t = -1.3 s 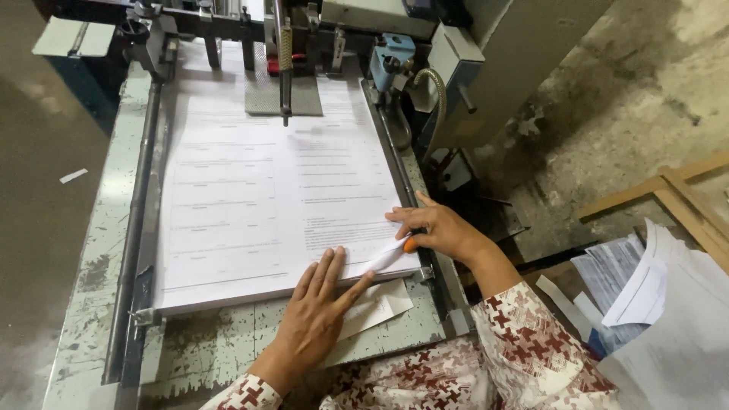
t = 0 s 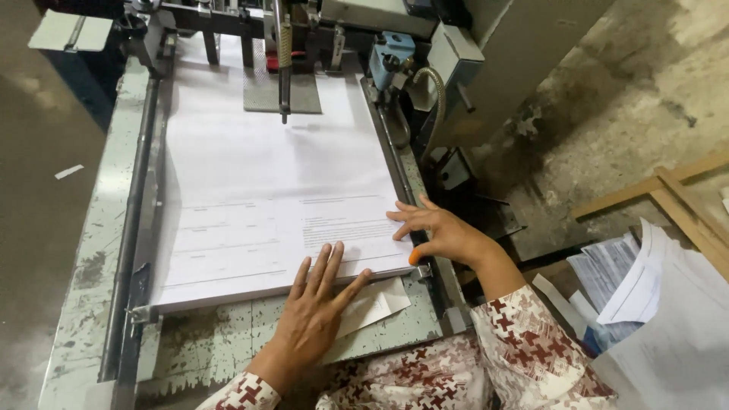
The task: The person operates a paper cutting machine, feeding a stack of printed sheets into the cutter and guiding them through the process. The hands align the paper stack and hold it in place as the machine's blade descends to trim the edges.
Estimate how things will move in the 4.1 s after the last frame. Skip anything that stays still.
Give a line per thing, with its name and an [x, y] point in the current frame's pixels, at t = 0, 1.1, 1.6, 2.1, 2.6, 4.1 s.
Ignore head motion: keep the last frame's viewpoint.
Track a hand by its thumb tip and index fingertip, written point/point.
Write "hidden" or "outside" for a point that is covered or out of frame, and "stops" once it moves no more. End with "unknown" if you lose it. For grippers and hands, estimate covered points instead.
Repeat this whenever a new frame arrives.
printed white paper sheet: [277, 190] [278, 191] [280, 190] [278, 191] [277, 192] [294, 191]
right hand: [408, 265]/[397, 244] [401, 252]/[399, 244] [401, 251]/[399, 243] [399, 244]/[401, 243] [400, 245]/[399, 242] outside

